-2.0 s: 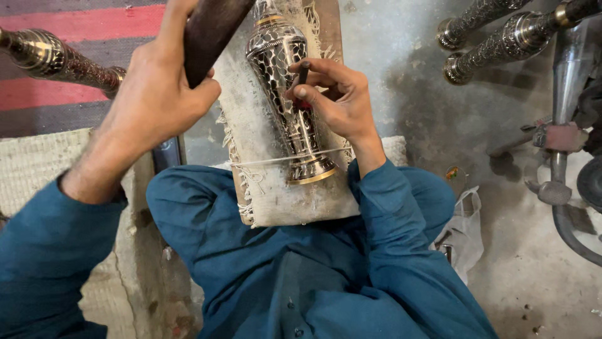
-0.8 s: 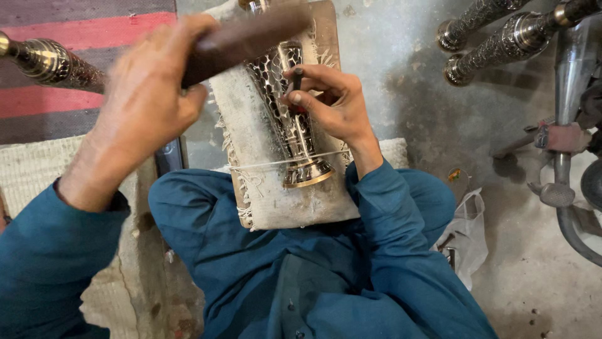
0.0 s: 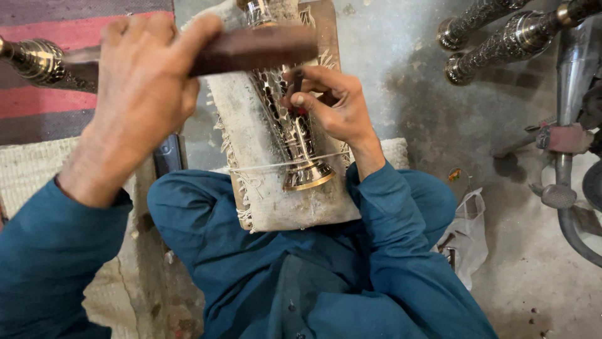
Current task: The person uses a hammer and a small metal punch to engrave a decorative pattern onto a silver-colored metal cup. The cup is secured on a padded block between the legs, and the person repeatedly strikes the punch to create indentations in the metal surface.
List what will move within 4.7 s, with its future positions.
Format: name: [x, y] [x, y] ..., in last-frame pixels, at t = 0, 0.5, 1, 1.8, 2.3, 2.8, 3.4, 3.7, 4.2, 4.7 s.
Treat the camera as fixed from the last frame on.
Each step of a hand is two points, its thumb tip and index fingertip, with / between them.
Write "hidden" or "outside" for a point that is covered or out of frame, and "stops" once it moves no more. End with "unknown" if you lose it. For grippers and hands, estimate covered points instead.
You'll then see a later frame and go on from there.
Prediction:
dark wooden hammer stick: [193, 55] [198, 47] [179, 45] [188, 101] [204, 179] [209, 174] [215, 168] [206, 144] [190, 96] [188, 85]
small metal punch: [296, 88] [297, 87] [297, 83] [345, 69] [337, 75] [319, 71] [277, 78] stops
left hand: [195, 78]/[214, 25] [196, 80]/[213, 14] [176, 65]/[208, 7] [191, 135]/[171, 87] [283, 179]/[279, 150] [337, 180]/[342, 174] [232, 185]/[227, 153] [226, 167]/[217, 135] [203, 117]/[178, 69] [202, 112]/[174, 51]
right hand: [295, 99]/[288, 74] [296, 98]/[290, 76] [294, 90]/[292, 71] [348, 64]/[344, 50] [337, 73]/[335, 59] [316, 73]/[313, 54] [273, 93]/[266, 62] [276, 92]/[268, 67] [278, 88]/[270, 61] [279, 88]/[272, 62]

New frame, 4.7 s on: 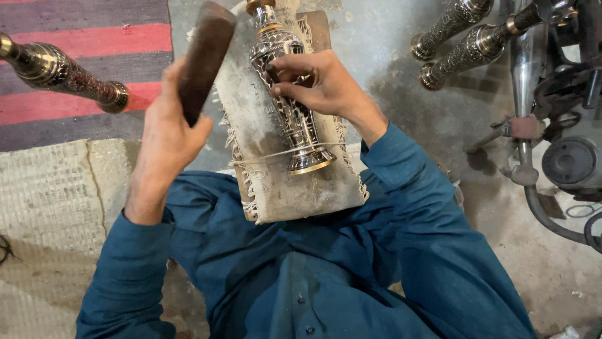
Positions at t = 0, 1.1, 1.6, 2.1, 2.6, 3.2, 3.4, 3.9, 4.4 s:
dark wooden hammer stick: [196, 83] [192, 85] [211, 91] [198, 91] [205, 88] [196, 96] [161, 101] [188, 112] [215, 146]
small metal punch: [276, 78] [273, 80] [276, 81] [272, 79] [273, 76] [274, 69] [310, 57] [283, 100] [276, 104]
left hand: [205, 111]/[183, 52] [204, 108]/[181, 57] [198, 116]/[200, 68] [202, 112]/[194, 60] [199, 118]/[202, 67] [193, 126]/[183, 75] [200, 131]/[166, 87] [231, 135]/[201, 104] [234, 170]/[218, 150]
right hand: [277, 90]/[270, 65] [276, 93]/[270, 70] [275, 95]/[266, 78] [276, 91]/[266, 70] [274, 88]/[268, 68] [275, 79]/[264, 67] [307, 58]/[300, 43] [289, 110]/[278, 95] [279, 115]/[269, 95]

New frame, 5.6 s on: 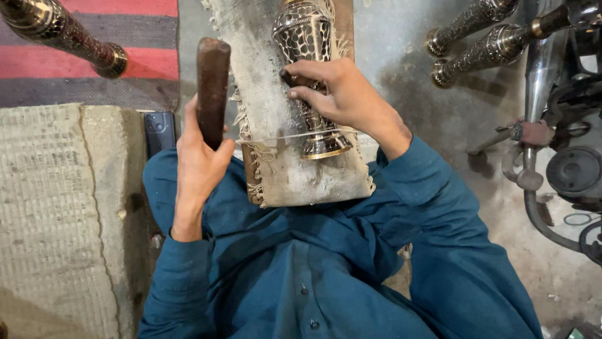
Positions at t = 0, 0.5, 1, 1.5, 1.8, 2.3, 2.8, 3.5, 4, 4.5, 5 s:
dark wooden hammer stick: [211, 108] [230, 107] [213, 102] [219, 101] [222, 99] [202, 96] [228, 104] [216, 109] [228, 92] [209, 85] [197, 74]
small metal punch: [293, 82] [293, 83] [289, 82] [289, 83] [288, 82] [287, 84] [288, 84] [300, 73] stops
left hand: [226, 137]/[202, 92] [226, 136]/[221, 89] [225, 121]/[203, 78] [229, 120]/[210, 78] [221, 125]/[212, 80] [222, 121]/[196, 79] [219, 131]/[217, 83] [248, 146]/[227, 107] [215, 121]/[220, 69] [216, 116]/[197, 61] [218, 95]/[184, 43]
right hand: [291, 94]/[285, 68] [290, 97]/[283, 80] [288, 93]/[281, 73] [289, 94]/[281, 72] [289, 95]/[283, 75] [288, 95]/[279, 71] [289, 97]/[282, 78] [300, 85]/[295, 64] [300, 89]/[292, 69] [302, 83]/[296, 59] [302, 83]/[296, 59]

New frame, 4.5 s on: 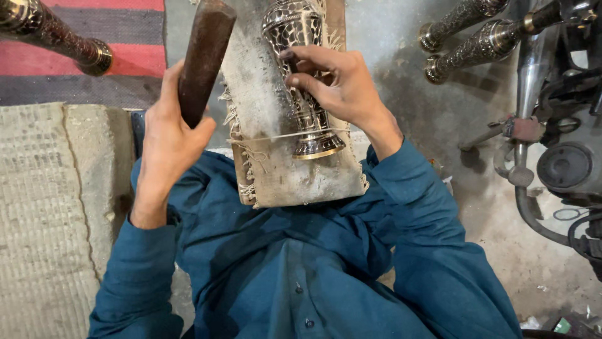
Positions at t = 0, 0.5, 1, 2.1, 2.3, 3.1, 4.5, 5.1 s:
dark wooden hammer stick: [198, 83] [184, 72] [217, 79] [213, 75] [213, 75] [189, 73] [208, 53] [212, 39]
small metal punch: [293, 69] [291, 71] [291, 71] [291, 69] [291, 69] [309, 63] [301, 64] [298, 64]
left hand: [205, 115]/[184, 58] [206, 93]/[169, 40] [203, 108]/[212, 54] [202, 98]/[208, 47] [199, 97]/[208, 44] [205, 99]/[184, 53] [208, 86]/[199, 23] [206, 70]/outside
right hand: [294, 80]/[287, 55] [293, 81]/[287, 56] [294, 81]/[289, 60] [288, 81]/[286, 59] [290, 80]/[287, 58] [307, 67]/[300, 47] [300, 73]/[296, 51] [298, 73]/[295, 52]

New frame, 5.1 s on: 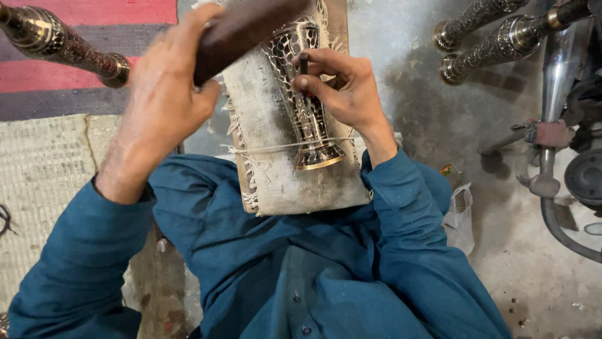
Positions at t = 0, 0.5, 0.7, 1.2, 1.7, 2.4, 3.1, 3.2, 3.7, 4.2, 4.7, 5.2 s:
dark wooden hammer stick: [214, 52] [213, 60] [211, 58] [215, 52] [210, 61] [226, 66] [219, 47] [220, 51] [223, 44] [216, 46] [208, 45] [213, 34]
small metal punch: [303, 71] [303, 69] [303, 68] [305, 68] [307, 69] [313, 79] [312, 77] [311, 78] stops
left hand: [210, 81]/[212, 11] [205, 81]/[221, 26] [211, 86]/[218, 24] [209, 77]/[220, 17] [214, 84]/[225, 26] [222, 98]/[221, 37] [208, 79]/[219, 11] [224, 78]/[224, 13] [213, 73]/[229, 19] [203, 72]/[222, 22] [203, 63]/[230, 12] [207, 60]/[225, 2]
right hand: [303, 80]/[300, 59] [303, 79]/[298, 59] [306, 78]/[304, 52] [304, 77]/[299, 58] [305, 79]/[300, 58] [312, 87]/[309, 69] [307, 85]/[307, 66] [308, 86]/[307, 67] [305, 90]/[306, 70] [307, 88]/[308, 67] [305, 90]/[304, 70] [305, 90]/[303, 70]

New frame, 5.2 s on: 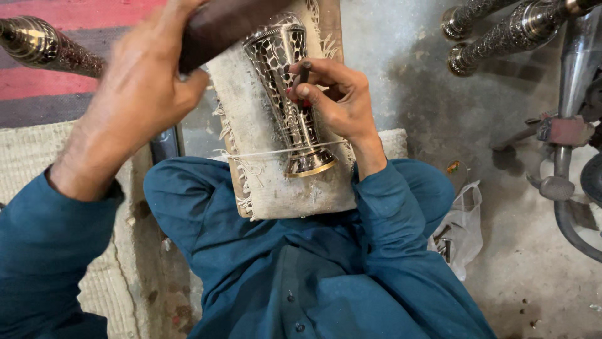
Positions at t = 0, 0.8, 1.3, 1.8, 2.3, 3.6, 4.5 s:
dark wooden hammer stick: [198, 40] [205, 143] [211, 160] [211, 160] [218, 153] [219, 68] [195, 65]
small metal punch: [303, 79] [369, 84] [374, 95] [348, 99] [324, 99] [327, 91] [323, 93]
left hand: [196, 66]/[209, 6] [213, 161]/[204, 118] [347, 174]/[357, 162] [329, 184]/[346, 170] [228, 168]/[222, 141] [214, 95]/[224, 32] [200, 68]/[237, 33]
right hand: [301, 90]/[298, 69] [375, 79]/[373, 69] [374, 91]/[380, 75] [347, 94]/[350, 75] [318, 102]/[323, 84] [320, 95]/[329, 79] [317, 96]/[322, 80]

